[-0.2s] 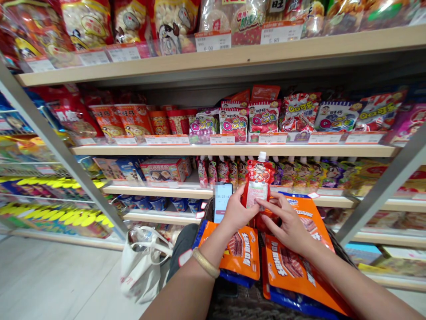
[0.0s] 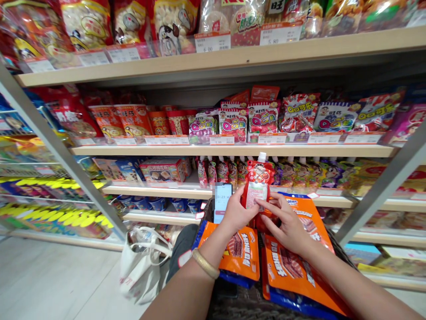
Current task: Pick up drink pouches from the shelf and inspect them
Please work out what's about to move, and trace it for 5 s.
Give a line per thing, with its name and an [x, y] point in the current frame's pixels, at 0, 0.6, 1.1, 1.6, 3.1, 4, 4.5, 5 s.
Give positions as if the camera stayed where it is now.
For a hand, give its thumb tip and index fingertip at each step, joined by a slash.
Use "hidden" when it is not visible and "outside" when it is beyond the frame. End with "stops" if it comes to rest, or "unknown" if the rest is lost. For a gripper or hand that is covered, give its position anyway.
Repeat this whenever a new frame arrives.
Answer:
red drink pouch with white cap: [258, 184] [263, 190] [264, 199] [263, 201] [268, 180] [187, 174] [187, 176] [189, 172]
left hand: [261, 206]/[257, 187] [261, 207]/[257, 189] [267, 209]/[259, 197] [268, 209]/[259, 198] [260, 212]/[253, 181] [177, 185]/[185, 182] [180, 187]/[188, 181] [180, 190]/[186, 185]
right hand: [265, 216]/[256, 201] [274, 208]/[273, 191] [279, 215]/[279, 201] [278, 217]/[288, 204] [254, 197]/[268, 168] [181, 181]/[182, 173] [179, 175]/[181, 170] unknown

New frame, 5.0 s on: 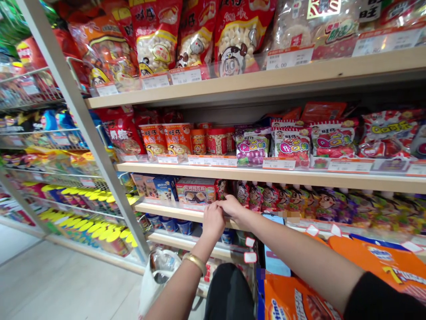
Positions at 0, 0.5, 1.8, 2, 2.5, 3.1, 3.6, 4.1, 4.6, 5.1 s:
red drink pouch with white cap: hidden hidden [273, 195] [332, 208] [346, 213] [358, 215] [360, 216] [360, 215] [352, 213] [340, 211]
left hand: [220, 214]/[224, 208] [226, 211]/[229, 206] [276, 203]/[256, 180] [344, 210]/[305, 185] [361, 220]/[324, 199] [366, 243]/[347, 222] [372, 248]/[348, 222] [359, 243]/[331, 216] [350, 240]/[342, 230] [354, 231]/[331, 219]

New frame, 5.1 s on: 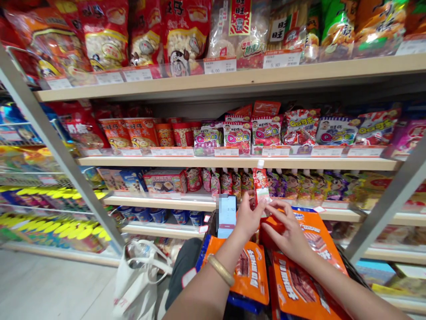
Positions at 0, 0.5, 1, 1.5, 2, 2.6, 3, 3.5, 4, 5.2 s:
red drink pouch with white cap: [262, 187] [257, 189] [255, 189] [256, 190] [258, 190] [262, 192] [268, 191] [266, 199] [270, 209] [269, 204]
left hand: [266, 199]/[258, 194] [250, 192]/[259, 193] [243, 190]/[258, 193] [245, 190]/[259, 196] [247, 190]/[259, 197] [250, 193]/[265, 197] [270, 205]/[263, 188] [275, 214]/[272, 201] [273, 212]/[269, 205] [265, 206]/[266, 201]
right hand: [265, 222]/[261, 206] [268, 222]/[261, 208] [269, 223]/[261, 208] [270, 223]/[262, 210] [269, 224]/[261, 210] [270, 224]/[266, 202] [274, 216]/[273, 196] [279, 213]/[272, 202] [281, 216]/[281, 197] [282, 210]/[274, 198]

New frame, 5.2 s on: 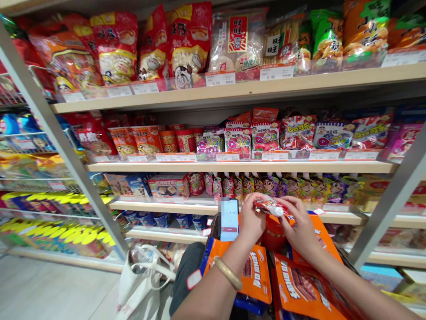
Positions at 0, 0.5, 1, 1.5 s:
red drink pouch with white cap: [270, 206] [231, 193] [195, 187] [190, 185]
left hand: [265, 209]/[266, 204] [219, 199]/[227, 187] [188, 193]/[192, 185] [186, 193]/[183, 188]
right hand: [282, 212]/[274, 200] [242, 197]/[228, 185] [202, 187]/[199, 183] [190, 196]/[188, 193]

